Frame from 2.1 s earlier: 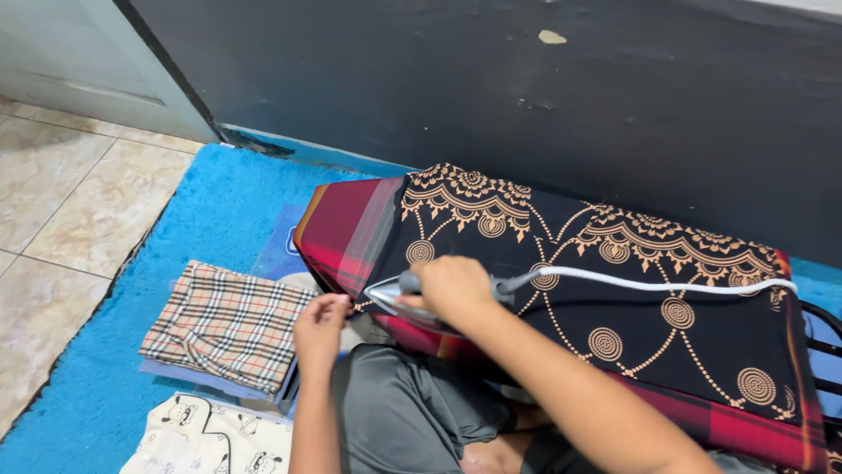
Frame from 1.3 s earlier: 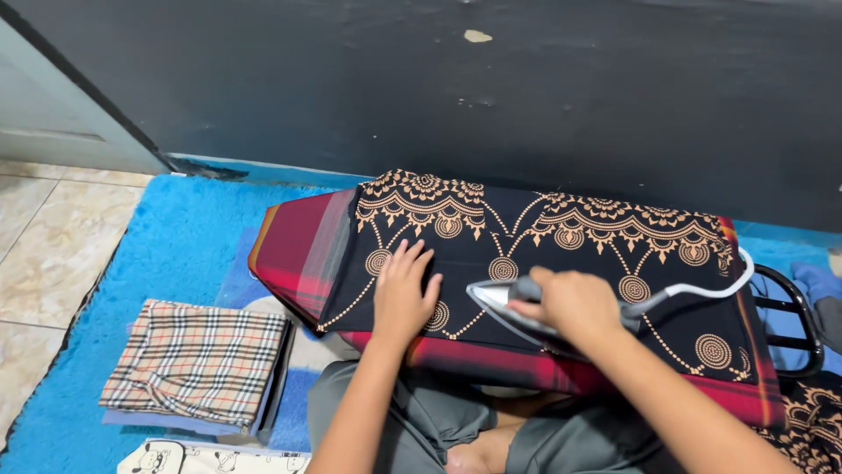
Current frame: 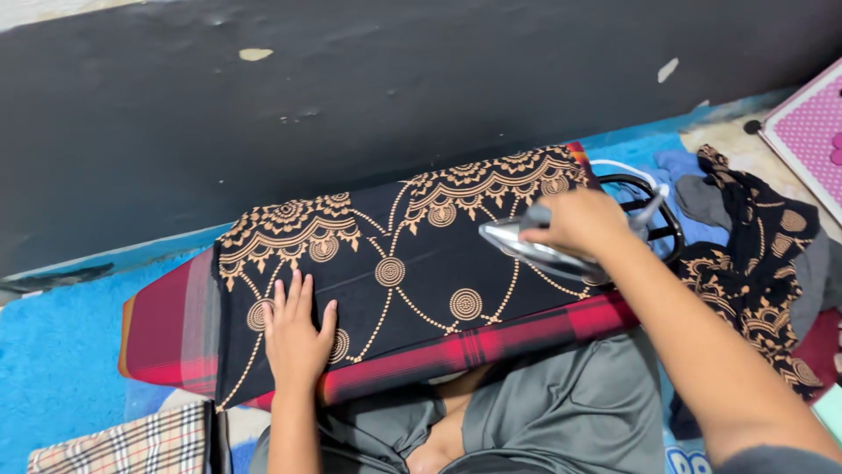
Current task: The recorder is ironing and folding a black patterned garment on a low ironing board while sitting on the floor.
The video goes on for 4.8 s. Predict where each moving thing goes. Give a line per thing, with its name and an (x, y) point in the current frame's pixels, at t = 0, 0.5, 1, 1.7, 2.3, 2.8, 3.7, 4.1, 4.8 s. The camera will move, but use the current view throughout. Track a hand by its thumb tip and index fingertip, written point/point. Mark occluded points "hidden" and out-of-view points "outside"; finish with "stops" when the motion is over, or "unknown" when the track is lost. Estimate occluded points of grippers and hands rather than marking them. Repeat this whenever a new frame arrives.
grey electric iron with white cord: (559, 248) (595, 245) (598, 207) (658, 233) (685, 236) stops
black garment with tan ornate pattern: (408, 263) (408, 263) (408, 263) (408, 263) (408, 263) (414, 269) (407, 297) (416, 318) (419, 308)
left hand: (332, 304)/(307, 276) (488, 319)/(485, 299) (504, 333)/(499, 310) (503, 331)/(499, 309) (307, 329)/(287, 311) (266, 350)/(228, 359) (223, 383)/(220, 386) (231, 439)/(226, 450) (233, 366)/(189, 350)
right hand: (522, 238)/(542, 216) (551, 237)/(588, 220) (558, 188)/(594, 171) (632, 195)/(672, 183) (589, 275)/(620, 244) (607, 264)/(607, 251) (661, 306)/(654, 280) (688, 367)/(679, 335) (631, 279)/(643, 264)

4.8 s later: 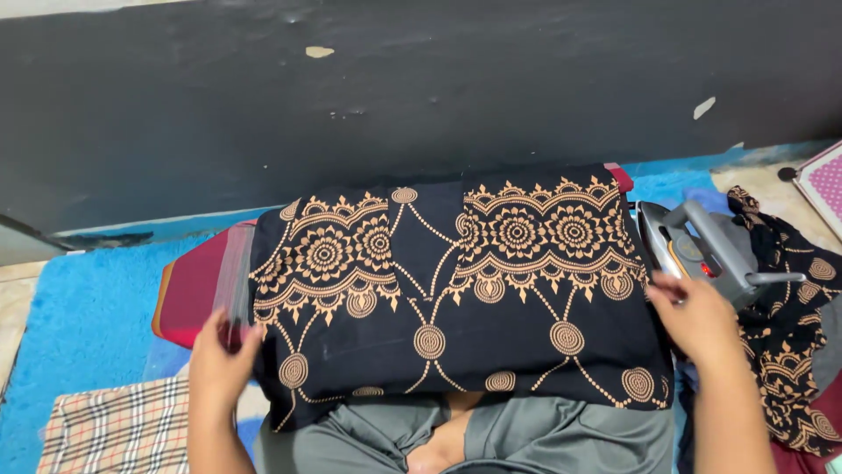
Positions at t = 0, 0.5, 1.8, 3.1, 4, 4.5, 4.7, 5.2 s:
black garment with tan ornate pattern: (445, 292) (446, 305) (449, 304) (458, 287) (456, 315) (456, 315) (456, 315) (455, 298)
red plaid cloth: (234, 279) (234, 279) (234, 279) (406, 201) (426, 208) (427, 186) (261, 271) (261, 271)
left hand: (260, 330)/(221, 309) (281, 200)/(287, 216) (318, 206)/(301, 222) (389, 205)/(381, 190) (293, 231)/(295, 248) (306, 205)/(305, 211) (303, 191)/(296, 193) (275, 214)/(274, 204)
right hand: (649, 292)/(661, 279) (578, 185)/(617, 161) (574, 180)/(588, 180) (578, 184)/(568, 153) (566, 181)/(575, 182) (575, 140)/(582, 117) (548, 177)/(553, 164) (578, 125)/(573, 119)

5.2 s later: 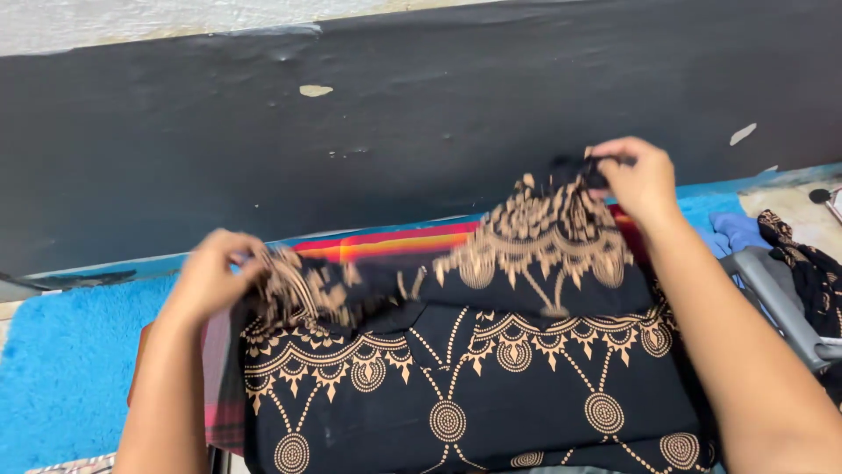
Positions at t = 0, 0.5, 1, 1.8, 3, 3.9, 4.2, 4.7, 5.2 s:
left hand: (261, 263)/(260, 251) (305, 244)/(250, 196) (289, 271)/(282, 251) (490, 219)/(479, 221) (579, 327)/(563, 286) (587, 317)/(550, 309) (606, 261)/(602, 230) (584, 270)/(588, 234) (461, 308)/(447, 274)
right hand: (599, 161)/(593, 154) (575, 180)/(577, 150) (608, 216)/(609, 210) (625, 193)/(632, 170) (561, 294)/(549, 274) (583, 345)/(581, 348) (569, 343)/(580, 300) (557, 273)/(557, 236) (487, 275)/(481, 240)

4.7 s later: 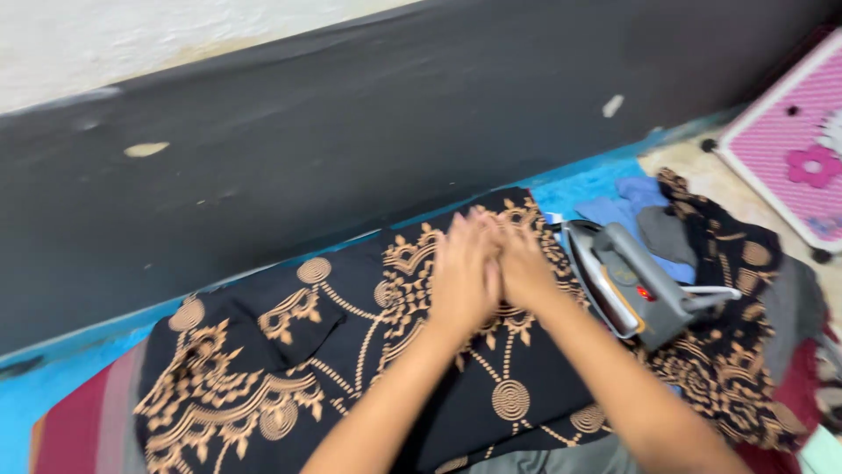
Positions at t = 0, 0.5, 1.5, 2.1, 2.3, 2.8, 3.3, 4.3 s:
black garment with tan ornate pattern: (375, 349) (375, 349) (367, 347) (357, 370) stops
left hand: (494, 264)/(491, 227) (380, 326)/(361, 295) (181, 292)/(173, 299) (190, 399)/(187, 407) (195, 399)/(189, 406) (194, 403)/(195, 416) (187, 412)/(189, 427) (425, 385)/(411, 340)
right hand: (479, 268)/(473, 231) (408, 285)/(396, 251) (288, 214)/(291, 201) (271, 409)/(242, 377) (271, 405)/(246, 375) (203, 352)/(182, 325) (207, 360)/(193, 325) (483, 244)/(477, 213)

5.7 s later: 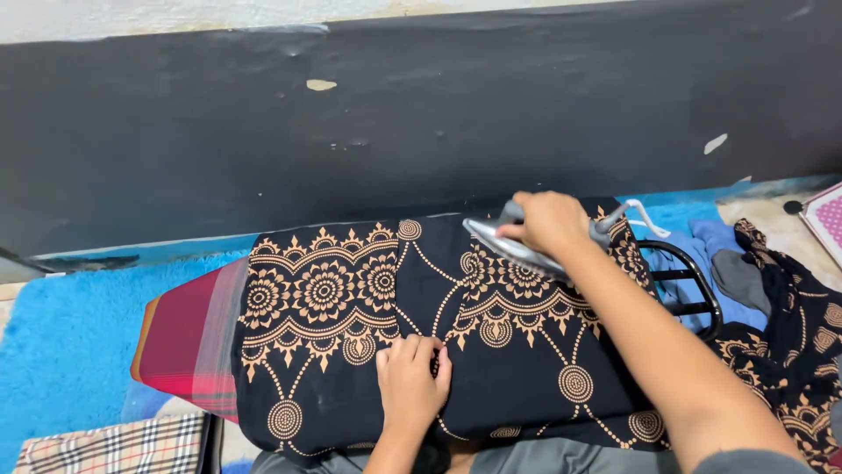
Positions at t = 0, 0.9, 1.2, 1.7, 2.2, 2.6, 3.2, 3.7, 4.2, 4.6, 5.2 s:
grey electric iron with white cord: (542, 246) (626, 281) (603, 211) (580, 328) (526, 239) (539, 299) (472, 226) (405, 350) (388, 249) (381, 311) (336, 239)
black garment with tan ornate pattern: (441, 329) (441, 329) (441, 329) (441, 329) (441, 329) (441, 329) (458, 322) (443, 323) stops
left hand: (444, 353)/(438, 350) (445, 358)/(439, 355) (443, 356)/(438, 353) (446, 353)/(441, 346) (445, 361)/(438, 348) (269, 286)/(258, 284) (264, 236)/(251, 248) (270, 232)/(237, 222) (298, 364)/(292, 382) (297, 368)/(294, 395) (291, 372)/(290, 394)
right hand: (496, 235)/(519, 213) (588, 272)/(612, 253) (564, 199)/(590, 177) (542, 331)/(560, 301) (488, 230)/(507, 208) (501, 309)/(511, 278) (431, 218)/(453, 188) (365, 379)/(378, 344) (348, 244)/(371, 216) (347, 336)/(356, 302) (296, 239)/(314, 209)

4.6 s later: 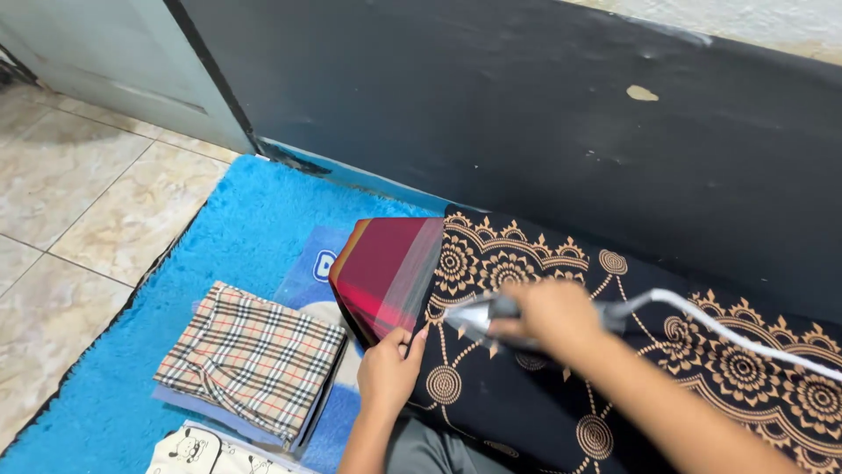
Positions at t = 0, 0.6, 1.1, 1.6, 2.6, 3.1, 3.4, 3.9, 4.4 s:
grey electric iron with white cord: (529, 323) (512, 233) (501, 230) (517, 348) (551, 289) (502, 355) (517, 264) (557, 252) (574, 304)
left hand: (423, 332)/(408, 354) (418, 333)/(407, 351) (416, 332)/(405, 350) (416, 331)/(406, 348) (404, 327)/(396, 340) (409, 316)/(386, 327) (401, 307)/(389, 318) stops
right hand: (492, 330)/(511, 303) (477, 216)/(503, 196) (466, 213)/(491, 197) (475, 342)/(502, 312) (523, 261)/(555, 241) (467, 346)/(489, 321) (490, 240)/(519, 221) (536, 223)/(568, 205) (539, 282)/(562, 256)

